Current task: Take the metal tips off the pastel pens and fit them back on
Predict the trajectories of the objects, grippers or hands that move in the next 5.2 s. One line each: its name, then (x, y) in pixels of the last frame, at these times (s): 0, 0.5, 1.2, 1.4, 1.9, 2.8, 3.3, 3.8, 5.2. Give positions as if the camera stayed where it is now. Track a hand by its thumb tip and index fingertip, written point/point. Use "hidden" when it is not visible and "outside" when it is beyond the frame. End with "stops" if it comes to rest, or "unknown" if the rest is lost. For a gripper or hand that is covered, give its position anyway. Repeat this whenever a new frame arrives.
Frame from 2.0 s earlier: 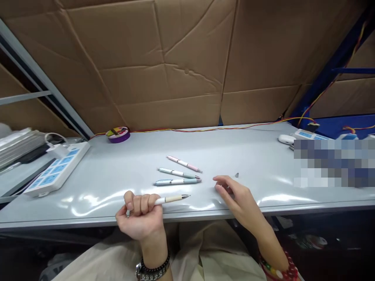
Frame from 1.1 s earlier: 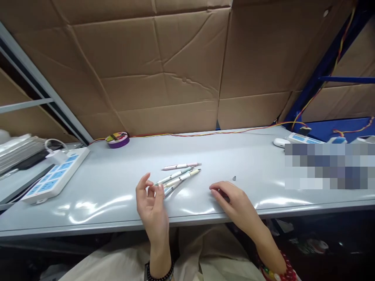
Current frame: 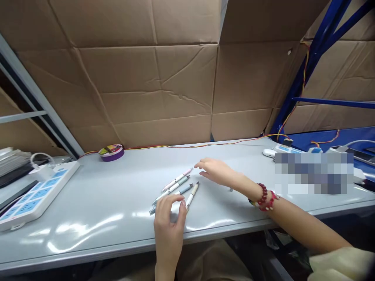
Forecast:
pink and white pen: (178, 179) (186, 170) (195, 212) (197, 215) (190, 215) (198, 209) stops
metal tip of pink pen: (231, 190) (231, 190) (231, 190) (231, 190) (229, 189) (224, 195) (220, 200) (220, 203) (219, 199)
left hand: (182, 202)/(185, 201) (184, 206)/(180, 196) (193, 215)/(196, 207) (194, 217)/(196, 211) (189, 218)/(193, 216) (197, 213)/(197, 211) (196, 214)/(197, 211) (197, 215)/(199, 215) (196, 214)/(198, 211)
right hand: (201, 172)/(195, 169) (205, 164)/(202, 168) (217, 212)/(216, 212) (227, 218)/(215, 205) (231, 187)/(228, 190) (226, 197)/(223, 194) (221, 201)/(218, 196) (219, 202)/(218, 205) (220, 201)/(216, 196)

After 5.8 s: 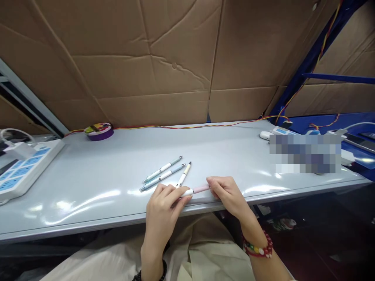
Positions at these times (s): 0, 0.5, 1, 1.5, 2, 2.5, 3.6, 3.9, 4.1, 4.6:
cream and white pen: (182, 179) (182, 179) (182, 179) (182, 179) (182, 179) (182, 179) (171, 178) (171, 175) (174, 168) (176, 160)
pink and white pen: (186, 193) (186, 189) (191, 192) (165, 209) (143, 220) (143, 219) (173, 188) (178, 178) (176, 172) (177, 164)
blue and white pen: (164, 176) (164, 176) (164, 176) (164, 176) (164, 176) (164, 176) (164, 176) (169, 171) (172, 165) (175, 157)
green and white pen: (163, 169) (163, 169) (163, 169) (163, 169) (163, 169) (163, 169) (163, 169) (166, 166) (169, 161) (174, 153)
metal tip of pink pen: (208, 180) (208, 181) (205, 191) (202, 205) (178, 207) (178, 206) hidden hidden hidden hidden
left hand: (188, 194)/(190, 191) (186, 192)/(187, 188) (185, 199)/(187, 189) (121, 215)/(148, 218) (104, 228)/(124, 237) (103, 232)/(124, 240) (157, 191)/(151, 178) (171, 176)/(162, 163) (182, 169)/(170, 157) (181, 164)/(175, 151)
right hand: (208, 178)/(218, 197) (210, 177)/(208, 181) (216, 173)/(213, 177) (207, 195)/(205, 192) (206, 188)/(204, 190) (205, 188)/(202, 192) (189, 181)/(185, 169) (178, 184)/(172, 157) (179, 172)/(176, 154) (191, 164)/(188, 144)

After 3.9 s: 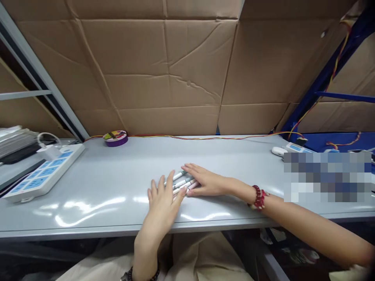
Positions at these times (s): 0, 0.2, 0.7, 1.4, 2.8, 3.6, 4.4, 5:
cream and white pen: (182, 186) (184, 179) (187, 171) (188, 171) (201, 170) stops
pink and white pen: (188, 190) (185, 183) (188, 175) (190, 175) (196, 167) (195, 167) (192, 164) (194, 167)
blue and white pen: (179, 182) (182, 175) (186, 167) (187, 167) (182, 165) stops
green and white pen: (177, 176) (180, 171) (186, 164) stops
metal tip of pink pen: hidden hidden hidden hidden hidden (206, 163) (205, 159) (215, 168)
left hand: (182, 187)/(173, 173) (192, 180)/(180, 167) (192, 176)/(186, 161) (193, 177)/(187, 156) (198, 165)/(195, 174) (199, 165)/(193, 177) (198, 165)/(204, 160) (199, 168)/(199, 165)
right hand: (188, 196)/(183, 168) (189, 183)/(186, 164) (201, 176)/(198, 155) (207, 149)/(198, 149) (207, 156)/(216, 169) (206, 158)/(210, 169) (207, 159)/(207, 162) (217, 168)/(216, 169)

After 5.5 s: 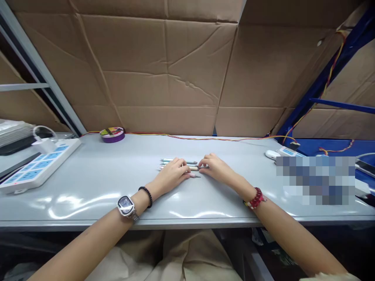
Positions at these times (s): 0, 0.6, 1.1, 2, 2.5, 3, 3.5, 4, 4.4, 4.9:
cream and white pen: (191, 168) (190, 161) (191, 165) (181, 167) (181, 168) (177, 168) (173, 169) stops
blue and white pen: (172, 164) (172, 164) (172, 164) (172, 164) (172, 164) (172, 164) (172, 164) (187, 168) (186, 161) (190, 168)
metal tip of cream pen: hidden hidden hidden hidden (195, 166) (199, 162) (203, 165) hidden hidden hidden
left hand: (192, 174)/(190, 174) (189, 166)/(189, 162) (191, 168)/(186, 171) stops
right hand: (201, 169)/(199, 169) (203, 153)/(206, 167) (199, 160)/(205, 172) (197, 159)/(200, 172) (195, 166)/(196, 168) (198, 160)/(199, 163) (206, 165)/(202, 166) (198, 166)/(197, 167) (201, 157)/(200, 161) (198, 157)/(210, 169)

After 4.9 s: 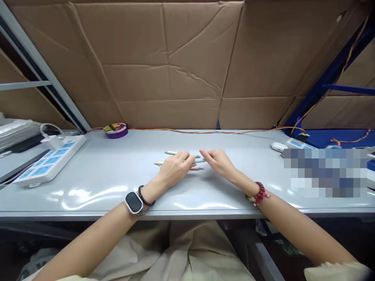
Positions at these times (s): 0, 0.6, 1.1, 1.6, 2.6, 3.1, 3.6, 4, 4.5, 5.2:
blue and white pen: (192, 161) (193, 161) (192, 160) (188, 159) (185, 158) (172, 162) stops
metal tip of blue pen: (201, 154) (202, 159) (200, 159) (198, 159) (198, 155) (200, 159) (202, 162) stops
metal tip of green pen: hidden hidden hidden hidden hidden (199, 157) (199, 156) (196, 146) (195, 153) hidden
left hand: (197, 166)/(190, 164) (193, 163)/(191, 160) (191, 160)/(188, 160) (191, 161)/(190, 158) (187, 159)/(194, 154) (178, 155)/(186, 154) (180, 154)/(186, 154) (183, 153)/(186, 146) (189, 157)/(189, 156) (194, 161)/(192, 156)
right hand: (201, 150)/(214, 161) (202, 150)/(207, 163) (197, 155)/(203, 165) (196, 160)/(199, 160) (199, 155)/(200, 154) (204, 156)/(202, 159) (200, 154)/(197, 154) (194, 146)/(194, 149) (195, 150)/(199, 160) (194, 149)/(205, 162)

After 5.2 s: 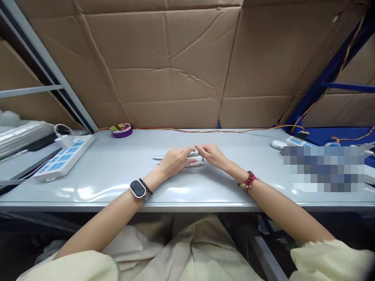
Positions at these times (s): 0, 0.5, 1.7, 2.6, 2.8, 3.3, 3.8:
green and white pen: (187, 154) (189, 154) (188, 151) (189, 153) (187, 152) (180, 149) (180, 156)
left hand: (195, 157)/(194, 152) (194, 155)/(190, 157) (191, 154)/(192, 152) (188, 155)/(194, 150) (187, 154)/(195, 150) (183, 150)/(184, 150) (182, 150)/(184, 152)
right hand: (196, 146)/(206, 158) (196, 145)/(206, 156) (196, 149)/(200, 159) (199, 152)/(199, 151) (199, 149)/(199, 150) (205, 150)/(211, 157) (207, 154)/(206, 155)

